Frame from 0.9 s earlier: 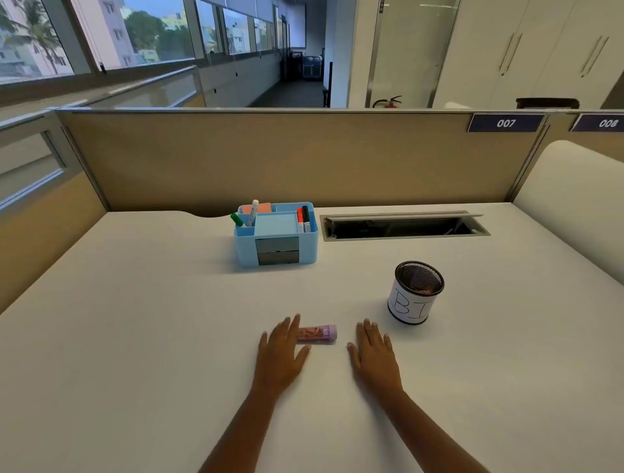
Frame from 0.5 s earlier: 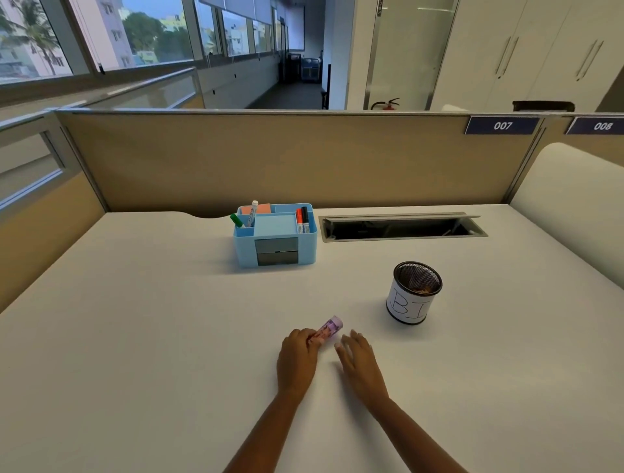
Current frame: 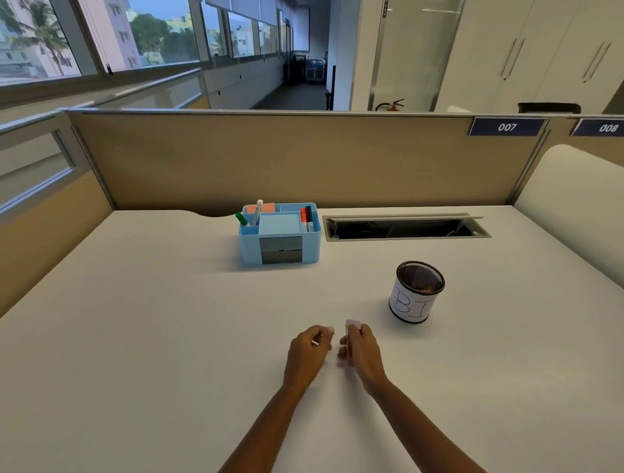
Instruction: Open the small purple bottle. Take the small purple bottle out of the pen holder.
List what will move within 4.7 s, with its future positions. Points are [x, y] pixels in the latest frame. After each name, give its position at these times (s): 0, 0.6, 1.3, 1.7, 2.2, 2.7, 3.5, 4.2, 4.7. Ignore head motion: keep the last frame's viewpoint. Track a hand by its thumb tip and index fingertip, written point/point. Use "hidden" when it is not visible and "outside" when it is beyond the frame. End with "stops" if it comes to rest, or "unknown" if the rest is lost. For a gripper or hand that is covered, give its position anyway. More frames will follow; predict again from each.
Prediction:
small translucent purple bottle: [351, 331] [342, 340] [353, 334] [356, 333] [372, 327] [434, 288] [434, 275] stops
purple bottle cap: [352, 323] [341, 335] [317, 320] [313, 335] [312, 332] [301, 342] stops
left hand: [329, 327]/[331, 333] [340, 323]/[338, 332] [323, 319]/[315, 312] [313, 333]/[314, 332] [319, 329]/[313, 310] [388, 305]/[364, 277] [435, 301]/[395, 270] stops
right hand: [349, 321]/[342, 325] [331, 333]/[333, 332] [348, 341]/[346, 329] [351, 342]/[348, 329] [365, 335]/[367, 317] [427, 295]/[431, 280] [435, 282]/[434, 264] [433, 273]/[430, 264] [434, 276]/[437, 260]

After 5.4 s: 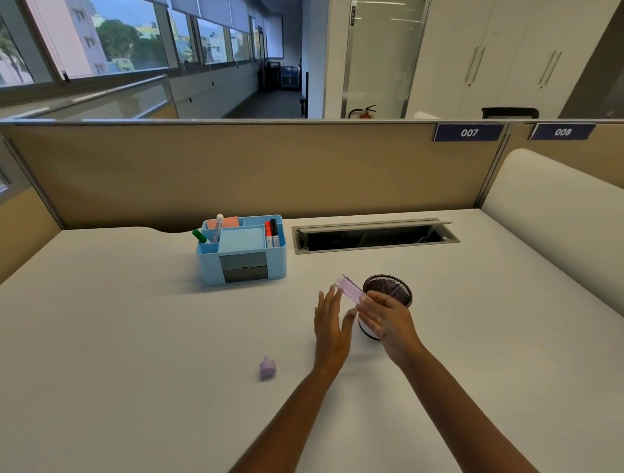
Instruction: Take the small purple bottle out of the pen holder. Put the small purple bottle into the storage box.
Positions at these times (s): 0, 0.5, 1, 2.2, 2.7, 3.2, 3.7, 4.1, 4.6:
small translucent purple bottle: [352, 291] [278, 313] [254, 332] [275, 344] [291, 342] [296, 345] [283, 334] [271, 302] [250, 246]
purple bottle cap: [267, 368] [271, 363] [274, 359] [290, 328] [292, 321] [297, 323] [274, 322] [261, 295] [241, 247]
left hand: [359, 302]/[338, 288] [279, 316]/[273, 311] [260, 336]/[248, 327] [279, 346]/[268, 327] [287, 342]/[288, 335] [291, 340]/[296, 339] [281, 334]/[288, 329] [264, 322]/[252, 308] [236, 316]/[240, 342]
right hand: [361, 298]/[362, 293] [291, 347]/[296, 334] [266, 355]/[271, 345] [285, 329]/[289, 317] [271, 372]/[290, 311] [280, 367]/[291, 312] [276, 337]/[277, 314] [261, 308]/[264, 294] [249, 253]/[250, 239]

